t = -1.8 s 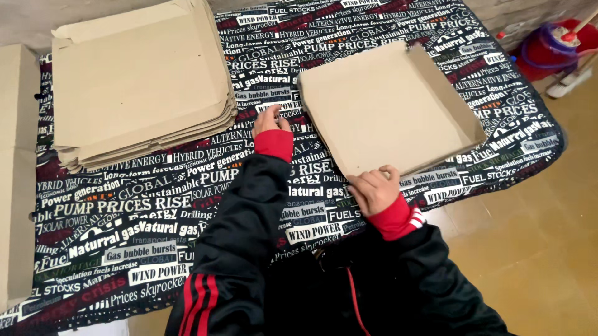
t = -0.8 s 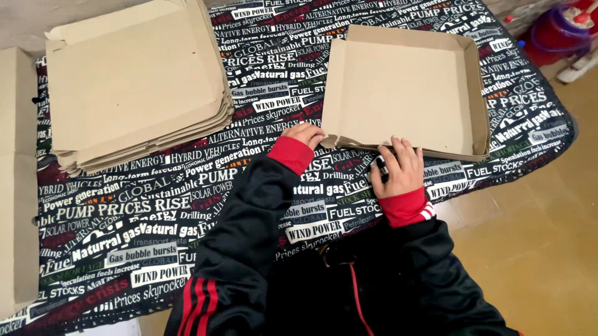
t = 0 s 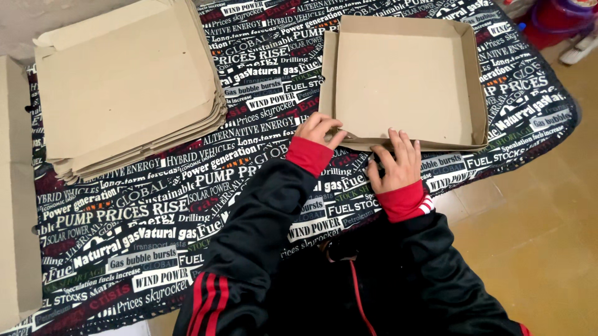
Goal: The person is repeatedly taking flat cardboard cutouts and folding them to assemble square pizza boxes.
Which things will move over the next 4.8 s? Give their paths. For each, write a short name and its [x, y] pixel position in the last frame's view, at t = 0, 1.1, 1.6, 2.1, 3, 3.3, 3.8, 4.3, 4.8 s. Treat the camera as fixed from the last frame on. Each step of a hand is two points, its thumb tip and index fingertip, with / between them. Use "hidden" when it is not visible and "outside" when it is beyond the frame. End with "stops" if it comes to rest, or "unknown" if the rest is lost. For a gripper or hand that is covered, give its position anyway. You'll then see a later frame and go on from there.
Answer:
brown cardboard pizza box: [404, 84] [411, 82] [410, 80] [405, 79] [450, 70] [417, 94] [419, 79] [407, 81] [400, 90]
left hand: [344, 132]/[339, 126] [343, 138]/[340, 137] [334, 128]/[333, 123] [337, 134]/[334, 124] [346, 136]/[340, 115] [328, 141]/[325, 120] [338, 122]/[339, 106] [346, 138]/[338, 115] [320, 124]/[312, 105]
right hand: [373, 161]/[374, 148] [375, 141]/[380, 143] [370, 132]/[376, 129] [364, 113]/[359, 103] [537, 111]/[582, 93] [505, 157]/[529, 142] [488, 135]/[503, 125] [467, 138]/[479, 128] [498, 159]/[512, 136]

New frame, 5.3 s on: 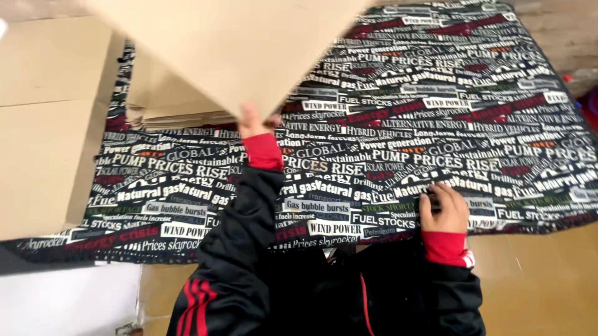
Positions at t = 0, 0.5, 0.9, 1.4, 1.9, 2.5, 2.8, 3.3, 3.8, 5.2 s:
brown cardboard pizza box: [234, 37] outside [7, 56] [6, 40] [8, 40] [2, 27] [119, 37] stops
brown cardboard pizza box: [168, 98] [168, 98] [168, 98] [168, 98] [168, 98] [168, 98] [168, 98] [142, 21] [326, 66] [430, 90]
left hand: [250, 96]/[257, 99] [58, 117]/[91, 130] [64, 93]/[93, 94] [85, 89]/[63, 92] [91, 98]/[88, 90] [89, 84]/[85, 75] [196, 113]/[186, 100] [195, 100]/[196, 99] [330, 130]/[332, 129] [358, 148]/[357, 146]
right hand: [427, 194]/[437, 184] [425, 194]/[427, 189] [431, 194]/[430, 188] [439, 196]/[436, 190] [438, 199]/[440, 191] [439, 197]/[438, 190] [439, 196]/[434, 191] [437, 198]/[432, 192] [432, 195]/[430, 189] [409, 152]/[412, 152]

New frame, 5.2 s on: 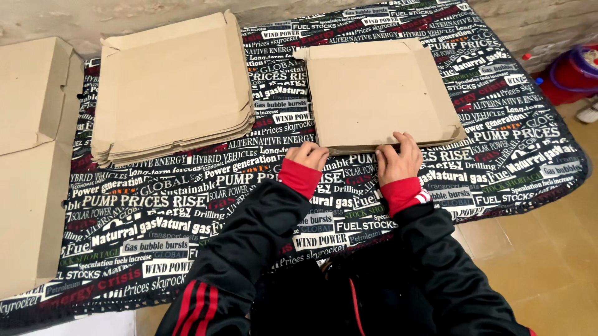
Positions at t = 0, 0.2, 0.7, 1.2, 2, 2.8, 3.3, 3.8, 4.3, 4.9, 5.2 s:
brown cardboard pizza box: [378, 95] [381, 94] [396, 92] [397, 109] [425, 109] [430, 108] [400, 127] [426, 125] [437, 124] [441, 124] [446, 124]
left hand: [327, 155]/[327, 152] [332, 154]/[331, 153] [314, 143]/[314, 141] [309, 141]/[310, 139] [351, 147]/[352, 142] [350, 137]/[349, 134] [304, 119]/[304, 117] [304, 121]/[304, 119] [338, 134]/[345, 123] [358, 136]/[356, 133] [360, 141]/[363, 138]
right hand: [378, 151]/[381, 151] [380, 151]/[383, 152] [384, 151]/[391, 145] [418, 181]/[419, 179] [384, 171]/[392, 152] [381, 167]/[392, 147] [353, 184]/[347, 182] [456, 204]/[435, 192] [388, 171]/[389, 156] [393, 159]/[395, 162] [395, 160]/[398, 162]

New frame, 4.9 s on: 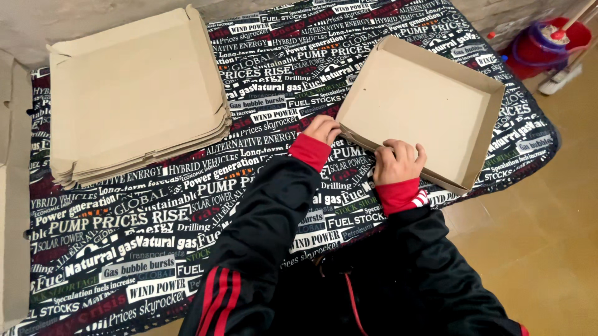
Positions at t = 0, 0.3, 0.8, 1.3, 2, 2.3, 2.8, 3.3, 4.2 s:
brown cardboard pizza box: [420, 110] [425, 110] [401, 119] [401, 92] stops
left hand: [340, 129]/[337, 126] [343, 134]/[345, 131] [311, 117]/[315, 110] [295, 116]/[300, 105] [318, 127]/[313, 105] [318, 126]/[313, 103] [314, 113]/[315, 106] [311, 110]/[310, 105] [310, 110]/[309, 106]
right hand: [377, 151]/[379, 152] [380, 151]/[382, 153] [373, 168]/[374, 171] [487, 162]/[491, 153] [368, 161]/[373, 140] [368, 161]/[372, 142] [368, 162]/[371, 146] stops

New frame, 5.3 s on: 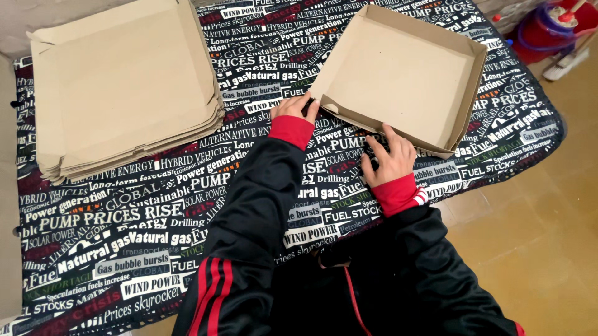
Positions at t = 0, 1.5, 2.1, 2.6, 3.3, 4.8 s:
left hand: [315, 101]/[309, 94] [321, 93]/[308, 95] [317, 97]/[307, 94] [310, 99]/[310, 95] [314, 103]/[325, 96] [320, 101]/[319, 95]
right hand: [365, 154]/[369, 139] [365, 154]/[368, 139] [365, 153]/[368, 138] [366, 154]/[369, 138] [366, 154]/[370, 138] [342, 121]/[336, 102]

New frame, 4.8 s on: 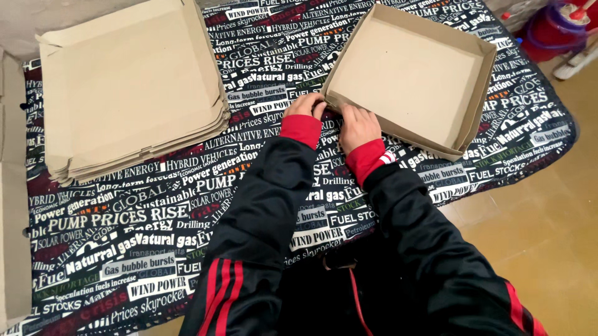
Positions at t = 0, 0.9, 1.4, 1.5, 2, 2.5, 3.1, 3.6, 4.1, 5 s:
brown cardboard pizza box: [411, 79] [417, 77] [418, 79] [418, 77] [420, 77] [425, 45] [480, 113] [457, 127] [423, 122] [410, 96]
left hand: [324, 103]/[323, 98] [338, 105]/[334, 96] [339, 108]/[333, 95] [339, 108]/[333, 95] [339, 109]/[334, 89] [340, 114]/[339, 99] [368, 165]/[346, 159] [382, 197]/[364, 164] [341, 179]/[329, 154] [340, 140]/[330, 132]
right hand: [346, 123]/[340, 105] [354, 105]/[349, 94] [349, 110]/[344, 98] [347, 110]/[344, 101] [351, 100]/[346, 93] [411, 54]/[422, 23] [590, 152]/outside [563, 179]/[593, 172] [516, 173]/[545, 169] [470, 157]/[486, 151]

